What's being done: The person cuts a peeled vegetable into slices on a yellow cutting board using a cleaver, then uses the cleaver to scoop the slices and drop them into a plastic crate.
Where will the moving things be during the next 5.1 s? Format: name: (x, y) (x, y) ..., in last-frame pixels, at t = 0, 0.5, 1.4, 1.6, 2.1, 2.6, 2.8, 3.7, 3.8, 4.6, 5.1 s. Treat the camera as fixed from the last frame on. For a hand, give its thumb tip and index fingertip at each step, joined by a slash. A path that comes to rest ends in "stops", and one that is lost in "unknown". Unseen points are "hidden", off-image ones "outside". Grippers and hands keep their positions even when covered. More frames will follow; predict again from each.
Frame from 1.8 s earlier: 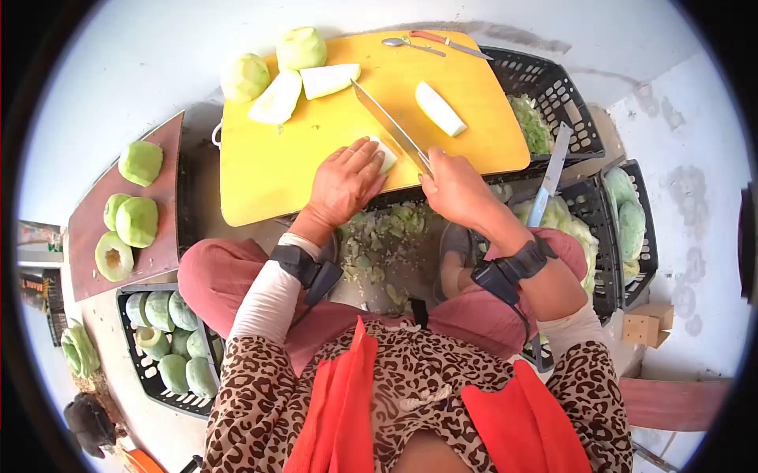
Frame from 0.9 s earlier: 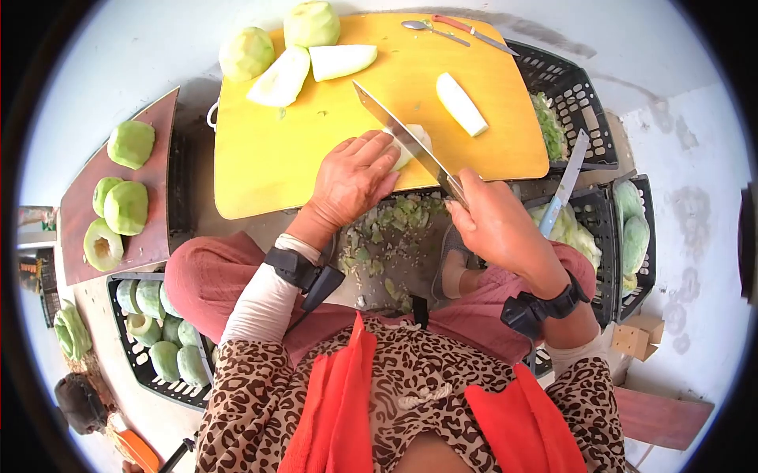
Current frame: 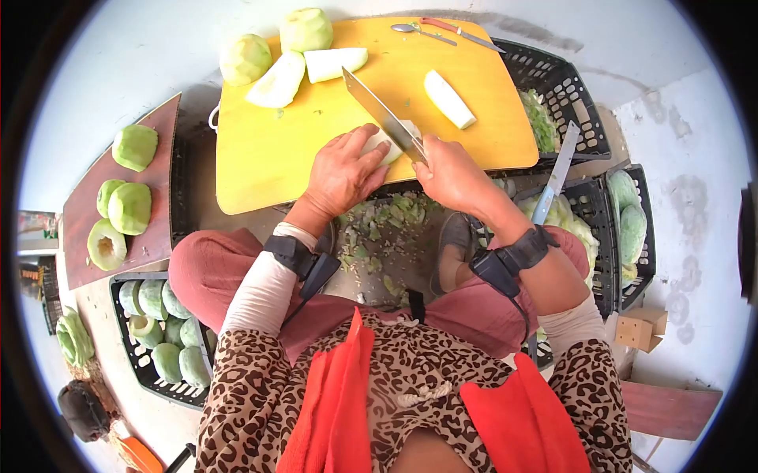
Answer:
steel cleaver: (386, 118) (390, 128) (384, 116) (384, 128) (378, 126) (395, 108) (391, 127) (383, 128) (379, 122) (389, 130) (366, 120)
right hand: (418, 164)/(431, 159) (432, 187)/(449, 179) (425, 173)/(437, 163) (428, 184)/(438, 173) (414, 173)/(426, 167) (426, 155)/(437, 145) (432, 175)/(444, 168) (428, 180)/(438, 173) (418, 169)/(428, 162) (433, 185)/(447, 179) (409, 167)/(414, 158)

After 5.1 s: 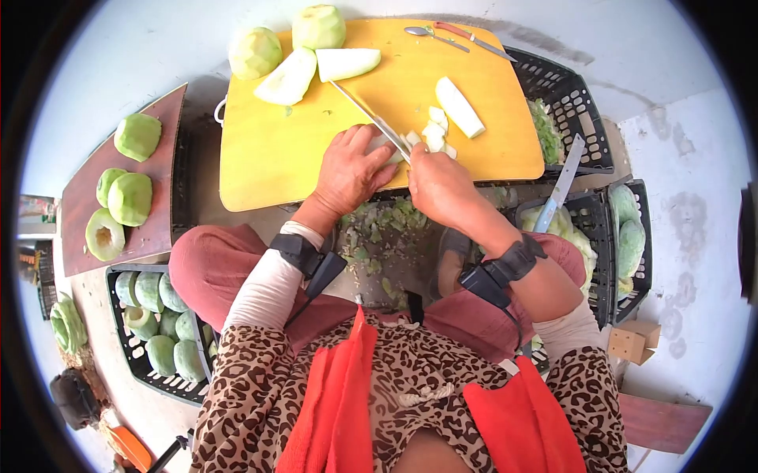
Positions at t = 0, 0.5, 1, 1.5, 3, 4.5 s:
steel cleaver: (377, 124) (390, 133) (381, 126) (390, 125) (376, 133) (387, 109)
left hand: (389, 170)/(391, 147) (387, 169)/(388, 145) (388, 169)/(393, 146) (380, 173)/(386, 146) (379, 174)/(387, 146) (374, 177)/(378, 153)
right hand: (417, 174)/(423, 165) (432, 189)/(443, 183) (414, 177)/(425, 168) (425, 186)/(439, 178) (415, 188)/(427, 181) (409, 159)/(423, 153)

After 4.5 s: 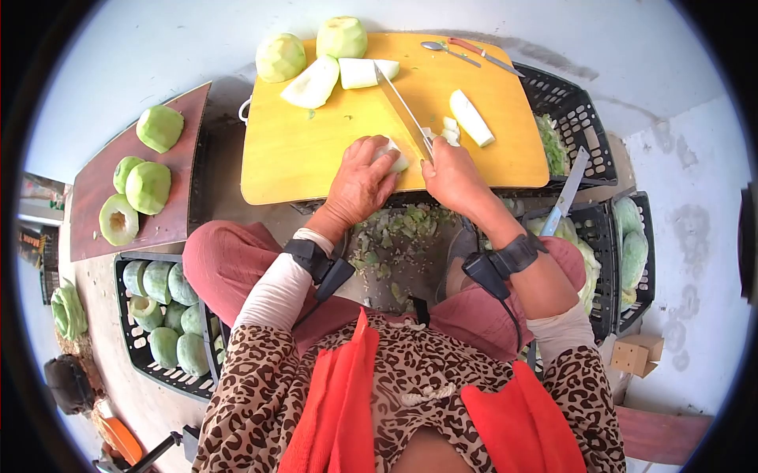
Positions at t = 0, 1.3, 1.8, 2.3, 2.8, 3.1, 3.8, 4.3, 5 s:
steel cleaver: (405, 116) (398, 134) (391, 138) (414, 115) (406, 138) (399, 136) (399, 131) (386, 129) (393, 137)
right hand: (424, 162)/(437, 157) (427, 188)/(441, 183) (419, 191)/(433, 185) (431, 163)/(443, 159) (433, 194)/(449, 189) (425, 188)/(439, 186) (430, 186)/(443, 183) (413, 179)/(425, 176) (428, 192)/(439, 187)

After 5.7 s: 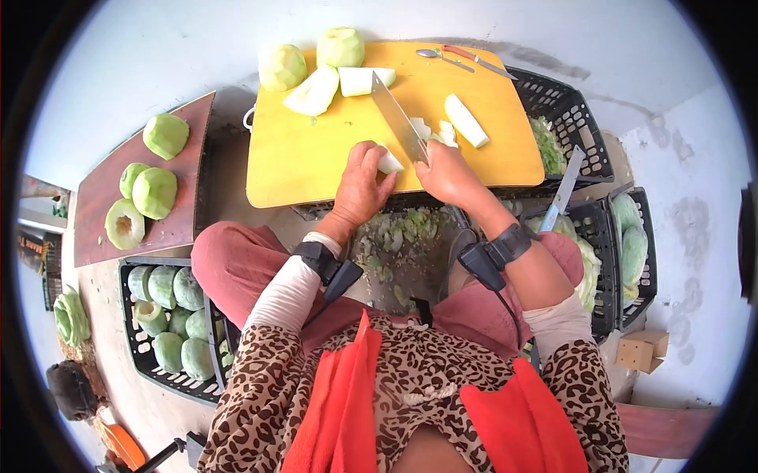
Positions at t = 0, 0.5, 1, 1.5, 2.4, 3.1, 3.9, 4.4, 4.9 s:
steel cleaver: (400, 122) (386, 142) (368, 138) (383, 130) (375, 135) (380, 138) (371, 130) (377, 140) (373, 143)
right hand: (418, 163)/(429, 160) (422, 191)/(434, 187) (406, 181)/(411, 173) (413, 178)/(425, 172) (406, 180)/(416, 176) (414, 188)/(426, 181) (398, 174)/(407, 167) (410, 190)/(423, 181) (410, 191)/(421, 185)

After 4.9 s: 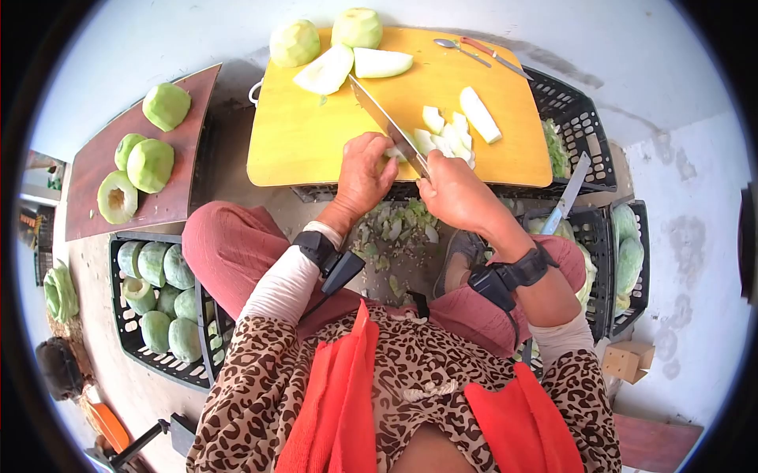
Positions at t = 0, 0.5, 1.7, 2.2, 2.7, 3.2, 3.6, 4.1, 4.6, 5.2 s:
steel cleaver: (388, 128) (384, 121) (392, 123) (383, 114) (398, 120) (391, 125) (382, 129) (402, 110) (482, 99) (542, 148)
left hand: (392, 163)/(391, 146) (393, 163)/(391, 147) (393, 160)/(391, 149) (393, 157)/(392, 149) (393, 159)/(390, 150) (393, 160)/(391, 149) (392, 160)/(389, 151) (397, 166)/(399, 151) (381, 233)/(382, 228) (395, 237)/(390, 229)
right hand: (422, 181)/(433, 176) (411, 170)/(424, 165) (418, 179)/(428, 172) (406, 165)/(418, 160) (422, 174)/(433, 169) (418, 183)/(430, 179) (411, 182)/(424, 178) (420, 161)/(430, 151) (481, 141)/(480, 132) (553, 160)/(547, 156)

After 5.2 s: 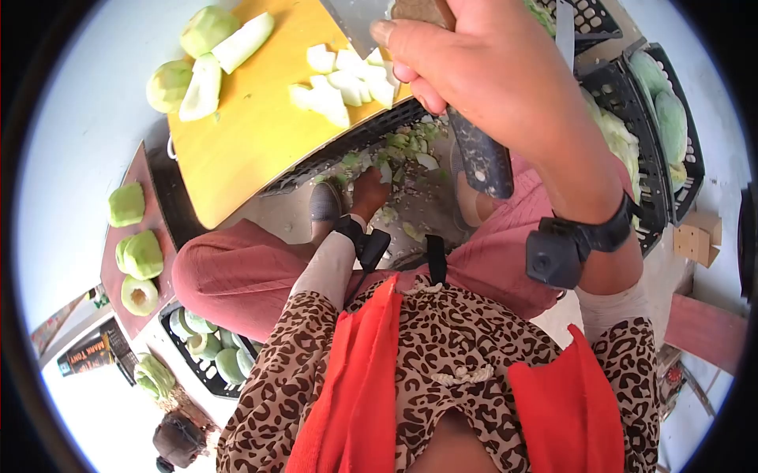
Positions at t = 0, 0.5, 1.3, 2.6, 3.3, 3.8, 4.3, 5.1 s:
steel cleaver: (370, 17) (390, 16) hidden outside (456, 10) (429, 31) (410, 37) outside
small handful of white gourd pieces: (386, 173) (400, 168) (423, 161) hidden (392, 163) (383, 193) (390, 191) (410, 187)
left hand: (387, 184)/(379, 177) (394, 176)/(381, 169) (419, 170)/(419, 158) (427, 168)/(432, 162) (391, 163)/(388, 162) (386, 199)/(381, 193) (389, 203)/(385, 191) (414, 178)/(426, 170)
right hand: (406, 19)/(400, 19) (417, 20)/(429, 32) outside/(494, 10) (502, 20)/(504, 40) (480, 6)/(487, 31) (448, 25)/(472, 55) (433, 37)/(469, 64) (475, 6)/(473, 24)

